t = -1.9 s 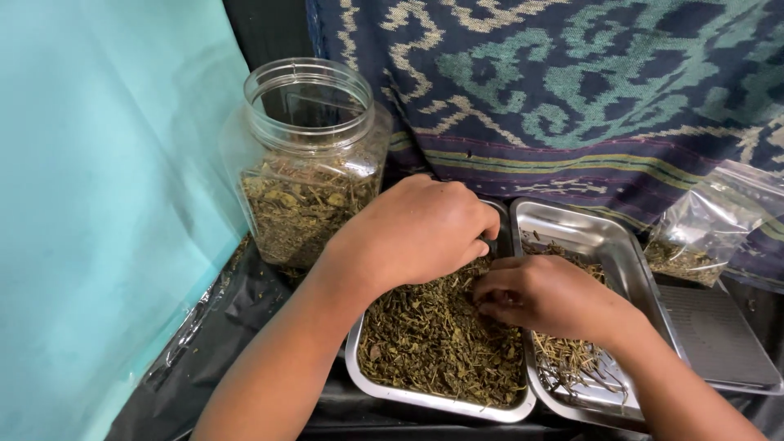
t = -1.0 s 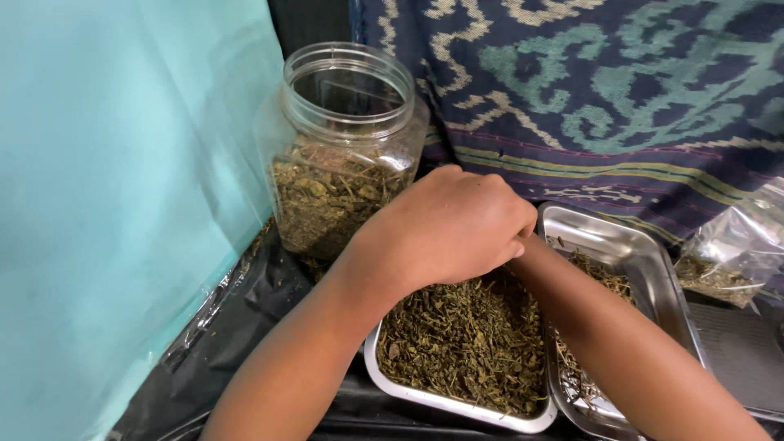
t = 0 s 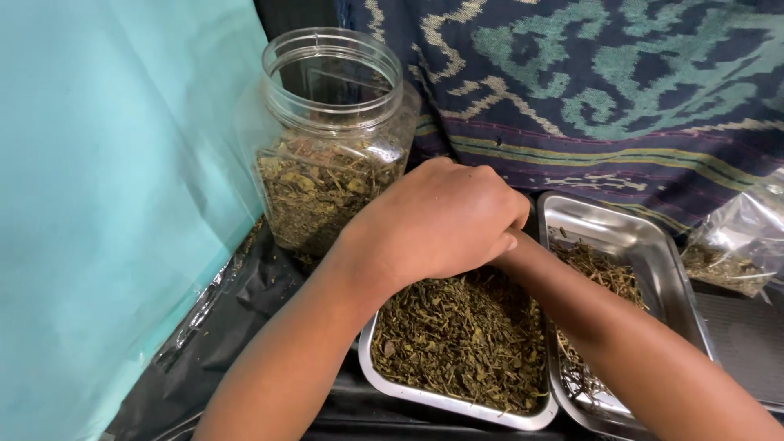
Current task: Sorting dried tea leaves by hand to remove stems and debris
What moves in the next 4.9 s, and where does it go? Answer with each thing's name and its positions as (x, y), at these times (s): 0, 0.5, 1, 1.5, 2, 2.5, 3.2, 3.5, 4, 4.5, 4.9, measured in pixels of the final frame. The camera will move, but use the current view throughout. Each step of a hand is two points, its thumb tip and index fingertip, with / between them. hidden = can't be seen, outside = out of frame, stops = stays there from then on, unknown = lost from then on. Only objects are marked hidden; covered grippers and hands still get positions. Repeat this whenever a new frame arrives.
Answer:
left hand: (515, 242)/(495, 237) (506, 235)/(500, 238) (499, 218)/(511, 214) (516, 236)/(515, 224) (521, 239)/(515, 224) (517, 240)/(516, 227) (515, 238)/(518, 223) (508, 232)/(508, 229) (506, 230)/(494, 231) (497, 218)/(509, 217) (497, 224)/(497, 229)
right hand: (476, 286)/(476, 277) (464, 268)/(461, 260) (471, 256)/(464, 251) (534, 296)/(512, 283) (533, 345)/(532, 331) (633, 303)/(644, 309) (489, 242)/(498, 232) (457, 240)/(465, 231) (471, 228)/(472, 224) (421, 250)/(421, 249) (461, 239)/(451, 242)

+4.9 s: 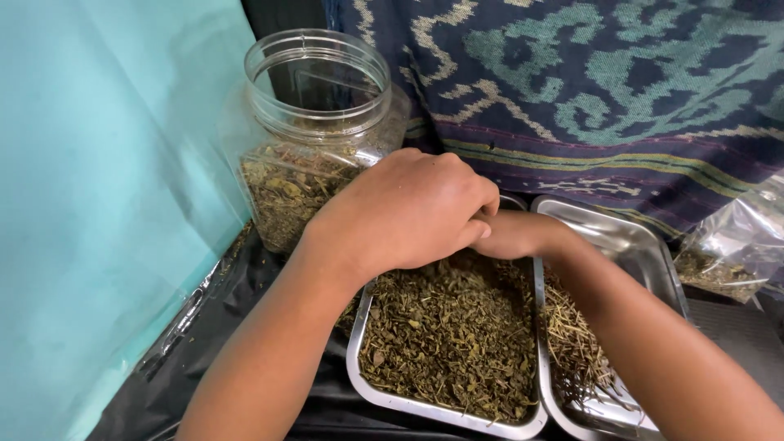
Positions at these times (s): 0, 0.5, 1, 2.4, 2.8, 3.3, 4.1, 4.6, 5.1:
left hand: (476, 222)/(478, 227) (485, 221)/(478, 225) (482, 218)/(465, 229) (523, 284)/(521, 266) (505, 274)/(502, 258) (510, 288)/(505, 268) (503, 284)/(504, 259) (488, 284)/(466, 264) (479, 270)/(487, 239)
right hand: (446, 236)/(438, 240) (481, 229)/(470, 236) (411, 243)/(410, 238) (529, 346)/(526, 334) (568, 322)/(560, 316) (521, 313)/(520, 302) (556, 312)/(540, 285) (497, 298)/(491, 273) (456, 372)/(443, 327)

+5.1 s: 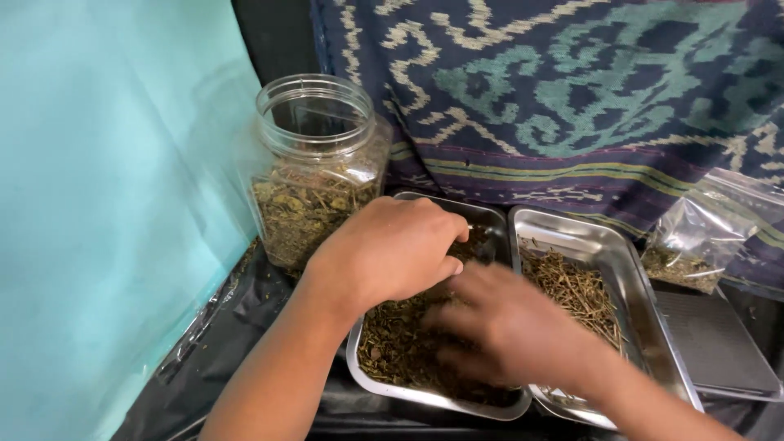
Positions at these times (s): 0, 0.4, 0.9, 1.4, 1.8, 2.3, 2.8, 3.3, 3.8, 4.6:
left hand: (454, 261)/(461, 237) (446, 255)/(435, 259) (454, 258)/(458, 241) (458, 259)/(450, 239) (457, 259)/(452, 236) (458, 259)/(452, 237) (455, 263)/(459, 237) (458, 265)/(450, 243) stops
right hand: (443, 358)/(429, 318) (446, 299)/(432, 281) (463, 314)/(448, 284) (514, 319)/(519, 300) (506, 316)/(515, 299) (474, 288)/(480, 282) (554, 302)/(540, 285) (487, 279)/(483, 266) (527, 287)/(530, 282) (462, 278)/(464, 267)

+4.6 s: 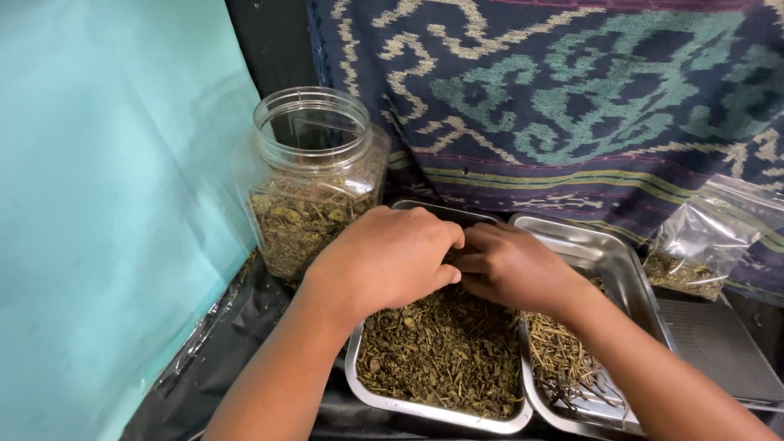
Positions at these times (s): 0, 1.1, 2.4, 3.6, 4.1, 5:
left hand: (457, 270)/(449, 248) (458, 270)/(449, 248) (460, 276)/(457, 299) (460, 291)/(470, 291) (460, 283)/(464, 294) (487, 291)/(482, 276)
right hand: (463, 286)/(465, 275) (461, 282)/(466, 273) (568, 313)/(552, 295) (598, 321)/(575, 277) (592, 321)/(570, 277) (585, 321)/(565, 279)

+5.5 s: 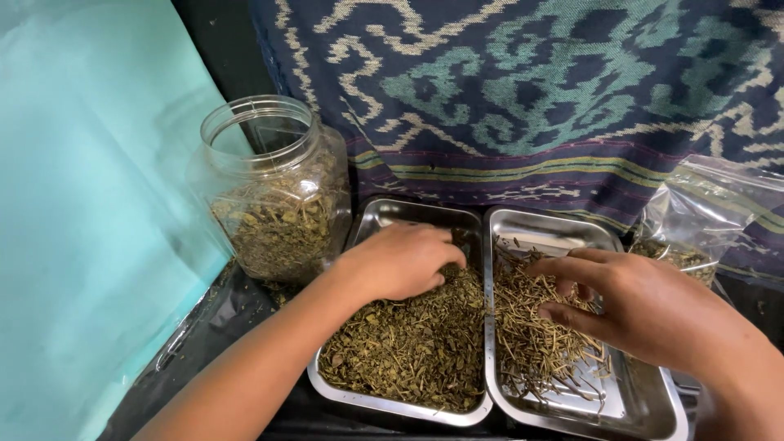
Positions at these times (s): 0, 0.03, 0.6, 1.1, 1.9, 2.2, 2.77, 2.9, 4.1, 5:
pinch of dried tea leaves: (449, 275) (449, 275) (455, 280) (410, 167) hidden hidden hidden hidden hidden hidden
left hand: (437, 283)/(463, 267) (439, 287)/(468, 271) (437, 266)/(424, 285) (409, 176)/(413, 178) (280, 115)/(303, 109) (417, 309)/(436, 278) (403, 259)/(392, 261) (402, 260)/(387, 264) (411, 261)/(384, 274) (412, 270)/(391, 267)
right hand: (543, 313)/(526, 270) (542, 313)/(526, 270) (542, 313)/(525, 273) (542, 312)/(525, 272) (542, 313)/(528, 270) (525, 324)/(511, 283) (418, 316)/(419, 295) (408, 312)/(410, 298) (443, 311)/(450, 308) (512, 314)/(518, 298)

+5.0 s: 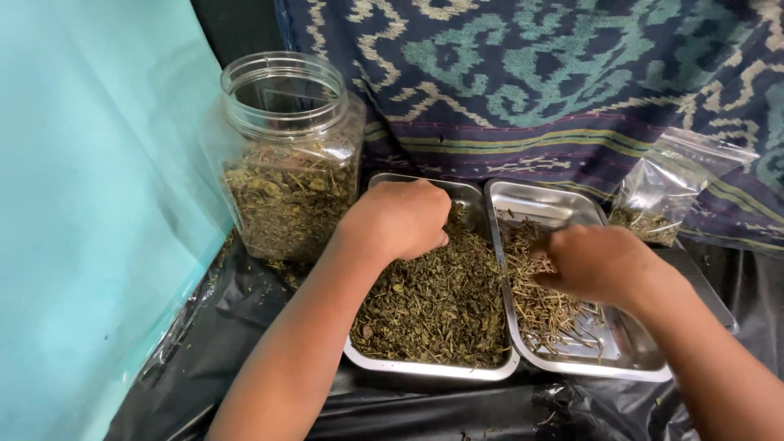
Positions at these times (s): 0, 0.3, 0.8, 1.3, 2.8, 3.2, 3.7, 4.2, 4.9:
pinch of dried tea leaves: hidden hidden hidden hidden hidden hidden (462, 234) (457, 162) (381, 83)
left hand: (443, 238)/(418, 236) (439, 239)/(419, 243) (440, 221)/(421, 235) (430, 223)/(417, 236) (430, 242)/(428, 230) (440, 275)/(460, 245) (456, 235)/(461, 236) (453, 169)/(453, 160) (393, 87)/(393, 78)
right hand: (529, 276)/(529, 261) (490, 250)/(483, 236) (435, 237)/(446, 230) (461, 281)/(454, 269) (511, 254)/(516, 255) (529, 249)/(520, 240) (496, 222)/(471, 213) (464, 202)/(469, 203) (458, 210)/(474, 214)

